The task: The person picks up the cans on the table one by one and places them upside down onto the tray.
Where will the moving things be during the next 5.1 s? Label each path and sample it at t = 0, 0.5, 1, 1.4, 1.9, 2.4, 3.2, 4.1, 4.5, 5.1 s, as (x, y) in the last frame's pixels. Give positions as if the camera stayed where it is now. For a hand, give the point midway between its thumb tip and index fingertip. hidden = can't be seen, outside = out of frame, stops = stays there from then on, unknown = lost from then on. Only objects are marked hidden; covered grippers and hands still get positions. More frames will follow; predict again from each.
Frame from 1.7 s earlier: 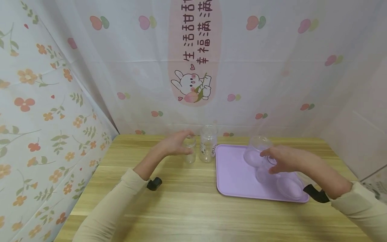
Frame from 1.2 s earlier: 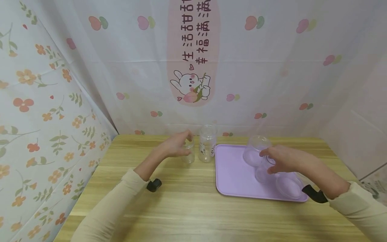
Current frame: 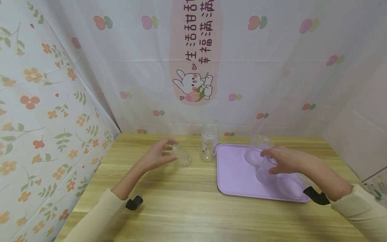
small plain clear plastic can: (179, 155) (172, 157) (169, 158) (167, 158) (167, 158) (167, 158) (168, 158) (169, 159) stops
left hand: (179, 151) (173, 153) (169, 154) (166, 153) (165, 153) (164, 153) (165, 153) (167, 155) stops
right hand: (268, 167) (268, 165) (274, 160) (275, 159) (279, 154) (280, 152) (278, 151) (275, 152) (274, 152) (269, 153)

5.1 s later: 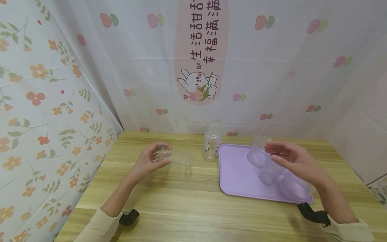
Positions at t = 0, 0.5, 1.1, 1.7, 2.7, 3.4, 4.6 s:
small plain clear plastic can: (174, 158) (175, 158) (175, 158) (177, 158) (179, 159) (179, 159) (183, 160)
left hand: (171, 154) (172, 154) (172, 155) (173, 155) (176, 156) (175, 156) (180, 156)
right hand: (273, 154) (268, 155) (264, 154) (259, 155) (254, 155) (248, 155) (246, 158)

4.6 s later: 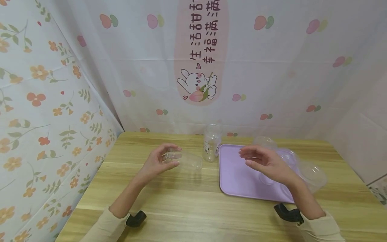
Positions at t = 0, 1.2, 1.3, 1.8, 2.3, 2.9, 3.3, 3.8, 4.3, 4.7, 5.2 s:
small plain clear plastic can: (183, 160) (187, 159) (189, 159) (194, 158) (199, 158) (202, 158) (204, 157) (204, 158) (205, 159) (204, 163) (207, 164)
left hand: (180, 157) (183, 156) (184, 156) (189, 156) (194, 155) (196, 155) (198, 155) (197, 157) (198, 158) (198, 162) (199, 165)
right hand: (246, 158) (238, 159) (237, 159) (231, 159) (228, 158) (221, 160) (217, 162) (217, 163) (217, 164) stops

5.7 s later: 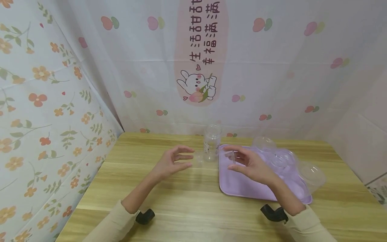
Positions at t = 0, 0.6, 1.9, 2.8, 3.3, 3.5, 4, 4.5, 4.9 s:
small plain clear plastic can: (215, 157) (223, 154) (239, 152) (241, 152) (238, 152) (237, 152) (235, 150) stops
left hand: (193, 159) (189, 149) (192, 144) (203, 133) (208, 130) (212, 129) (224, 130) (224, 137) (221, 137)
right hand: (229, 159) (236, 156) (250, 152) (247, 148) (244, 147) (242, 147) (237, 145) stops

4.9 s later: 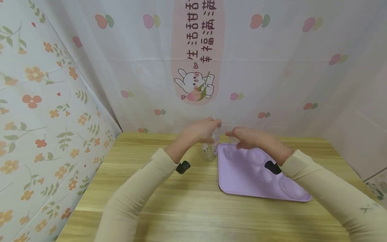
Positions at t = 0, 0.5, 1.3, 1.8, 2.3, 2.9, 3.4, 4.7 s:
tall clear can with floral label: (210, 143) (211, 142) (208, 143) (205, 143) (203, 144) (201, 146) (199, 147) (188, 153)
left hand: (219, 136) (218, 137) (215, 137) (210, 137) (206, 138) (199, 141) (194, 142) (179, 151)
right hand: (234, 142) (234, 142) (237, 143) (245, 136) (250, 134) (258, 135) (266, 138) (281, 146)

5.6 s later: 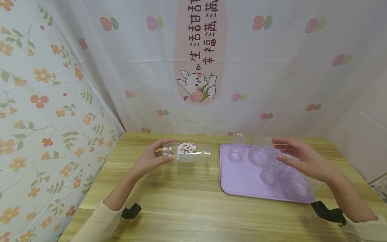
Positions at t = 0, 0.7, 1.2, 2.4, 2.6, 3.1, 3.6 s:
tall clear can with floral label: (186, 152) (188, 152) (189, 152) (194, 153) (195, 153) (199, 154) (202, 155)
left hand: (175, 150) (177, 151) (177, 151) (183, 151) (184, 151) (186, 152) (189, 152)
right hand: (278, 150) (271, 151) (264, 150) (255, 152) (254, 152) (250, 153) (246, 153)

